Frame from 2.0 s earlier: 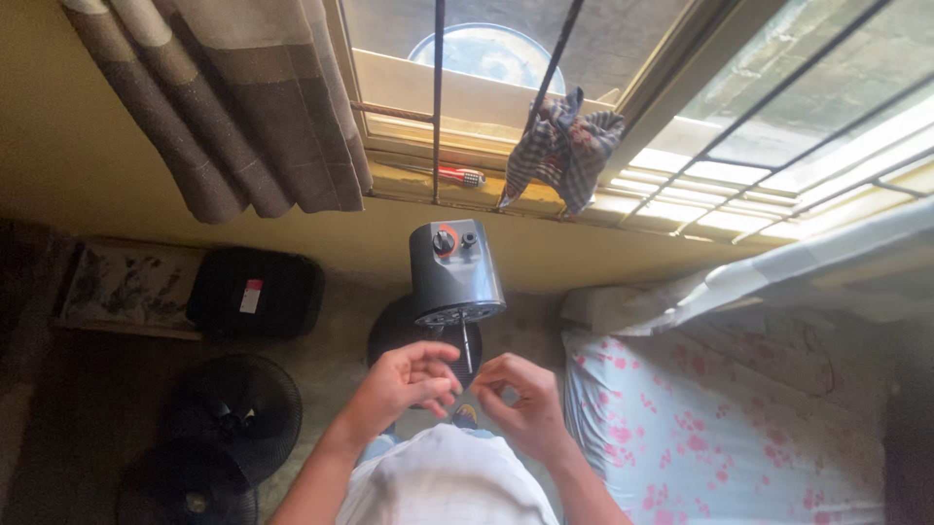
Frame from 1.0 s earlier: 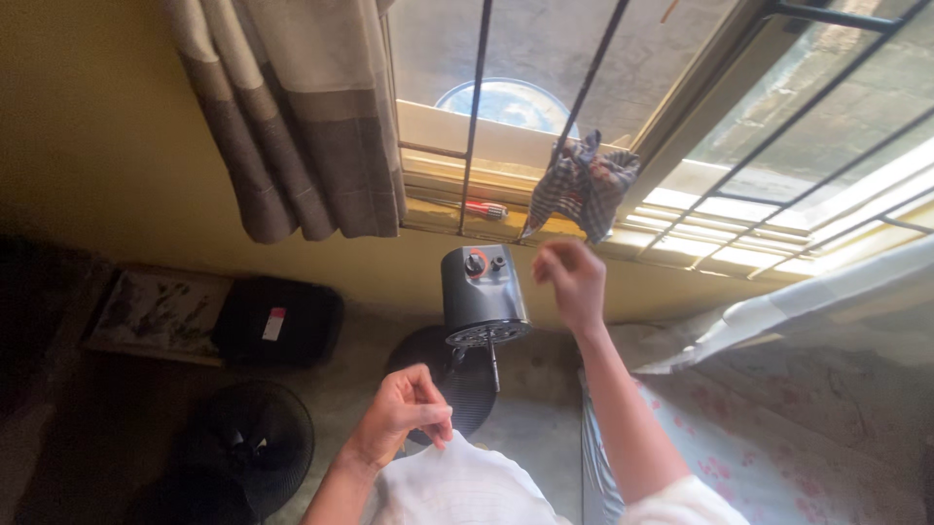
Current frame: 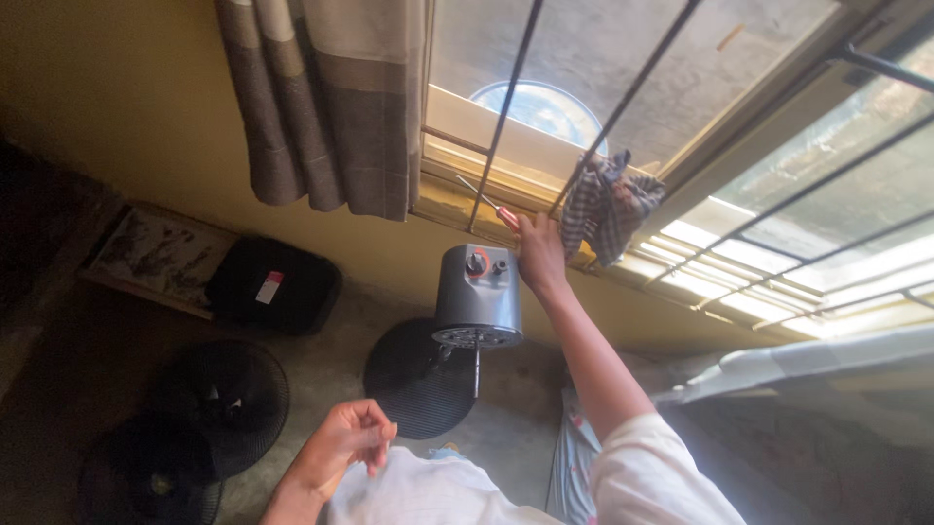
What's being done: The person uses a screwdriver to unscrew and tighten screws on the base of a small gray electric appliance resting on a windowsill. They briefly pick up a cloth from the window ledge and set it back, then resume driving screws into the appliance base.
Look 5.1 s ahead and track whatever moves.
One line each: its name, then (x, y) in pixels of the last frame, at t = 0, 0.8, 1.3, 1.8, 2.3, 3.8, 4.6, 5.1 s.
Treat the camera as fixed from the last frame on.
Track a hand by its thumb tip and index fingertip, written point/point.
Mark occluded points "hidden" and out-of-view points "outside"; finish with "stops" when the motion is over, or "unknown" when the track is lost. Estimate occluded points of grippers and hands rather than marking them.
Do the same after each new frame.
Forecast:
red and white handled screwdriver: (498, 210) (490, 429) (494, 459) (468, 458) (448, 441) (449, 427) (447, 423) (446, 419)
left hand: (394, 426)/(387, 435) (459, 302)/(462, 284) (453, 331)/(455, 313) (434, 342)/(436, 336) (440, 342)/(445, 336) (446, 333)/(456, 338) (465, 287)/(444, 253) (465, 289)/(446, 256)
right hand: (518, 239)/(515, 221) (516, 472)/(502, 438) (523, 498)/(507, 461) (498, 495)/(479, 468) (456, 467)/(441, 453) (457, 451)/(443, 438) (433, 456)/(434, 435) (456, 439)/(434, 447)

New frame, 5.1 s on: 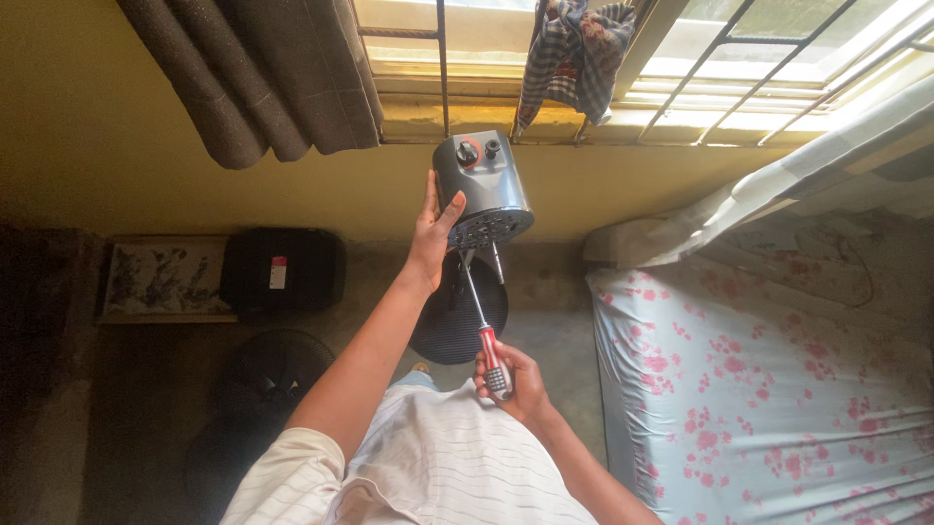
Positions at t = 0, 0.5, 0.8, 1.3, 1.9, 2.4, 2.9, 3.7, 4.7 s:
red and white handled screwdriver: (485, 327) (480, 330) (480, 332) (478, 321) (469, 322) (467, 325) stops
left hand: (461, 194)/(432, 173) (462, 196)/(434, 175) (436, 211)/(426, 207) (476, 302)/(480, 310) (461, 300)/(476, 305) (463, 298)/(466, 304) (456, 303)/(469, 307) (454, 298)/(469, 308) (458, 290)/(462, 295)
right hand: (500, 343)/(482, 356) (497, 347)/(487, 352) (484, 348)/(483, 353) (478, 346)/(477, 353) (490, 341)/(464, 357) (471, 344)/(468, 350) (479, 338)/(464, 355) (470, 343)/(454, 353) (470, 343)/(457, 352)

